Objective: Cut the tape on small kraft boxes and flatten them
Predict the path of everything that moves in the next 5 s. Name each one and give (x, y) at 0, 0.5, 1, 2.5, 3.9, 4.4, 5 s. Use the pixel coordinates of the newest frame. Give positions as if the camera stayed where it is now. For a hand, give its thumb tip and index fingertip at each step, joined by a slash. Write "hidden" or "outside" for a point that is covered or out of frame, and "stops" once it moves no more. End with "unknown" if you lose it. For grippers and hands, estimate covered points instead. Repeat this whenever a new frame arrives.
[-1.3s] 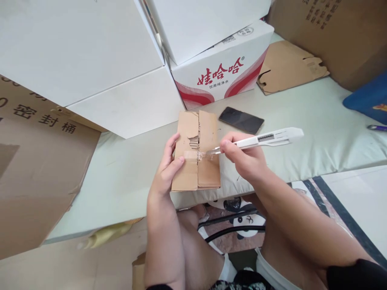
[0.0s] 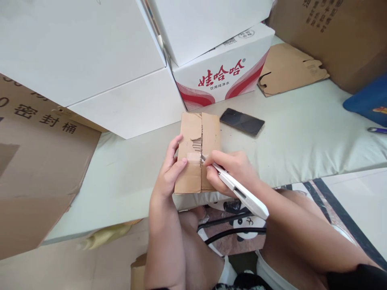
white utility knife: (239, 189) (230, 201) (268, 194) hidden hidden hidden hidden
right hand: (211, 170)/(210, 175) (209, 174)/(211, 179) (220, 166)/(218, 173) (209, 155)/(205, 161) (205, 161)/(199, 164) (205, 162)/(200, 165) (206, 162)/(197, 163)

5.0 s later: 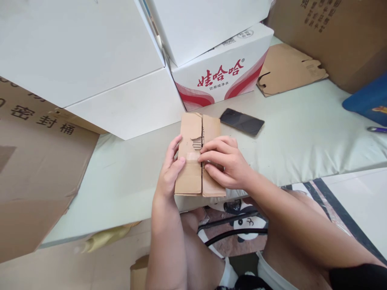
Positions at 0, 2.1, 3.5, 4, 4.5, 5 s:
small kraft cardboard box: (200, 155) (204, 188) (207, 187) (204, 185) (200, 162) (197, 169)
left hand: (183, 156)/(181, 137) (194, 172)/(198, 152) (197, 164)/(199, 154) (173, 177)/(178, 159) (179, 171)/(170, 153) (190, 174)/(171, 147)

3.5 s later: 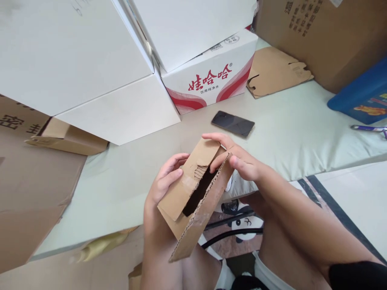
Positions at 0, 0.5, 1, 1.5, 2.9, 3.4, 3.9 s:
small kraft cardboard box: (197, 192) (193, 190) (189, 167) (188, 174) (153, 155) (179, 158) (188, 162)
left hand: (186, 169)/(190, 158) (162, 184)/(167, 165) (170, 176)/(161, 159) (181, 179)/(162, 152) (115, 170)/(110, 169) (138, 161)/(142, 161) unknown
right hand: (230, 162)/(210, 172) (217, 165)/(200, 147) (223, 159)/(207, 136) (211, 184)/(203, 172) (218, 149)/(215, 135) (214, 148)/(220, 128) (223, 138)/(227, 134)

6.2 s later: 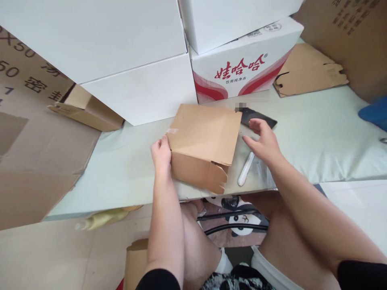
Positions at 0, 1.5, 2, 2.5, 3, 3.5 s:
small kraft cardboard box: (203, 145) (190, 104) outside (336, 63) (306, 66) (306, 66)
left hand: (163, 136)/(166, 147) (167, 129)/(165, 129) (198, 136)/(197, 148) (197, 136)/(191, 148) (177, 144)/(180, 149) (118, 161)/(122, 165)
right hand: (242, 137)/(247, 124) (227, 156)/(218, 141) (372, 108)/outside unknown

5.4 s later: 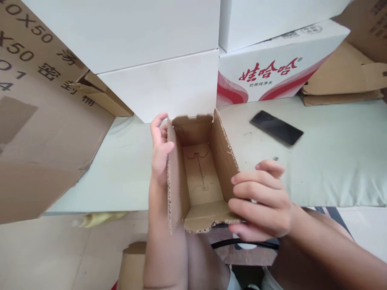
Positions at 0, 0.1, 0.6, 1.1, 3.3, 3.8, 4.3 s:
small kraft cardboard box: (200, 173) (200, 171) (203, 169) (209, 176) hidden hidden (189, 141)
white utility knife: (269, 177) (269, 177) (269, 177) (269, 177) (258, 154) (251, 152) (245, 156)
left hand: (179, 139)/(168, 116) (171, 142)/(162, 117) (203, 146)/(184, 124) (206, 154)/(192, 130) unknown
right hand: (230, 220)/(235, 209) (232, 196)/(235, 197) (234, 208)/(218, 184) (228, 175)/(219, 151) (266, 158)/(254, 147) (265, 161)/(250, 151) (262, 167)/(244, 153)

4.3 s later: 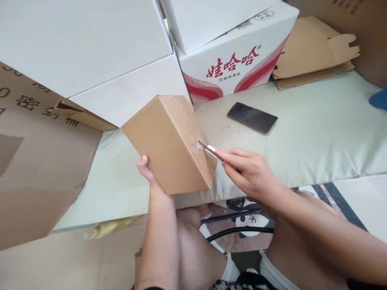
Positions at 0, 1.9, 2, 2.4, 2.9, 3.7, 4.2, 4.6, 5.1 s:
small kraft cardboard box: (171, 145) hidden (170, 135) (180, 132) (195, 126) (196, 137) (205, 164) (228, 136) (210, 130)
white utility knife: (215, 153) (230, 145) hidden hidden hidden hidden hidden hidden (232, 168)
right hand: (226, 162)/(211, 151) (214, 151)/(213, 140) (226, 149)/(213, 140) (230, 157)/(229, 127) (255, 135)/(245, 123) (230, 158)/(217, 151) (244, 137)/(232, 133) (268, 115)/(261, 129) (240, 134)/(240, 135)

